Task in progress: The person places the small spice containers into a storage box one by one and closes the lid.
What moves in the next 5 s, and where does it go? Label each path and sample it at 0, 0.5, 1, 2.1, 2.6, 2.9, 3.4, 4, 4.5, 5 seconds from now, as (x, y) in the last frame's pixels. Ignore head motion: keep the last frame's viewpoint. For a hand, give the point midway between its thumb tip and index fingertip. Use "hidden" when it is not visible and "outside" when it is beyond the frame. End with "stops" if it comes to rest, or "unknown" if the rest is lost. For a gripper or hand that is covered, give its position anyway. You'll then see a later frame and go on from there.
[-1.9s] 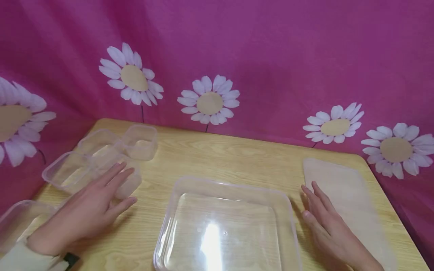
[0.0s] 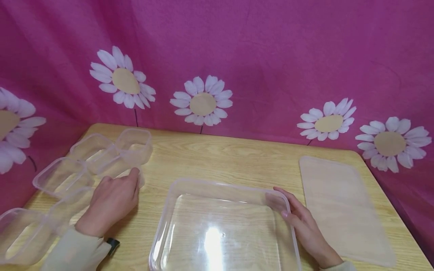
small square clear container: (121, 175) (120, 175) (126, 173) (136, 169) (148, 163) (155, 161) (174, 161) (206, 175) (238, 188) (259, 210)
left hand: (140, 181) (138, 184) (142, 185) (152, 180) (166, 175) (170, 174) (189, 177) (213, 192) (237, 205) (251, 224)

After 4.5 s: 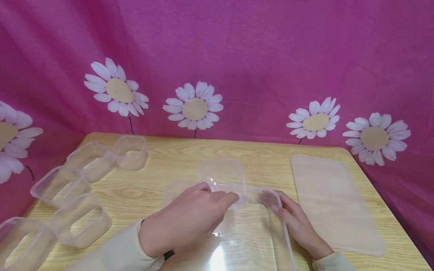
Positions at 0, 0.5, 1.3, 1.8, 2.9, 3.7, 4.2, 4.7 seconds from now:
small square clear container: (224, 181) (245, 203) (256, 228) (261, 236) (266, 245) (268, 253) stops
left hand: (228, 202) (243, 220) (259, 243) (272, 247) outside outside (266, 270) (273, 267)

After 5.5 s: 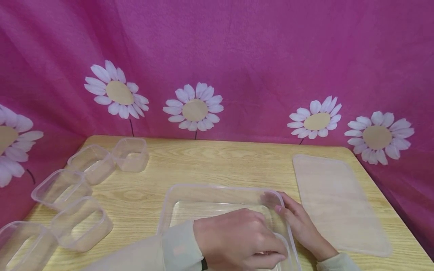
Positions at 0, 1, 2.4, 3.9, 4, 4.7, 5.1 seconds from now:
small square clear container: (131, 154) (131, 154) (131, 154) (133, 152) (135, 153) (144, 154) (154, 152)
left hand: (276, 253) (238, 203) (162, 147) (153, 154) (152, 156) (158, 160) (165, 157)

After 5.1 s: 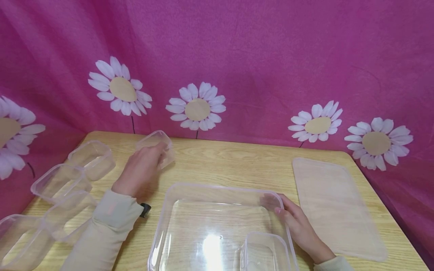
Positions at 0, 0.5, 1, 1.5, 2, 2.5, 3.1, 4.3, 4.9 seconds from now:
small square clear container: (156, 150) (167, 137) (185, 133) (202, 147) (219, 157) (235, 175) (250, 192) (264, 211) (266, 213)
left hand: (166, 155) (179, 145) (194, 148) (210, 162) (227, 177) (240, 192) (246, 212) (267, 223) (271, 228)

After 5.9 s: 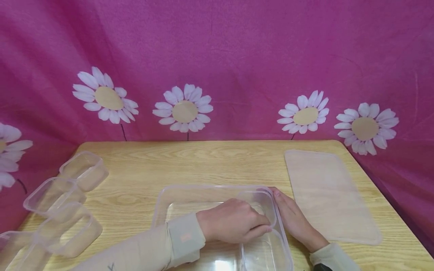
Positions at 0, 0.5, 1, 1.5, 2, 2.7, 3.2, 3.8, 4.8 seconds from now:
left hand: (262, 226) (262, 224) (264, 225) (263, 224) (261, 210) (222, 185) (211, 174) (193, 173) (134, 196)

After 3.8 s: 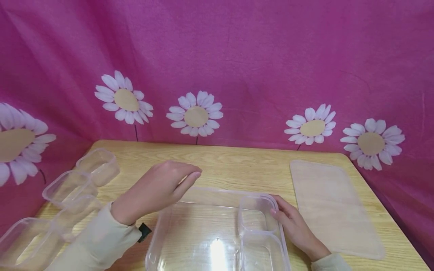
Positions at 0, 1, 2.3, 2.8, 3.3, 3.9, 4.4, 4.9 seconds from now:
rectangular clear container: (77, 218) hidden (89, 221) (93, 216) (111, 205) (136, 193) (141, 191) (141, 191)
left hand: (204, 174) (145, 193) (113, 204) (118, 206) (134, 207) (155, 198) (159, 197) (159, 197)

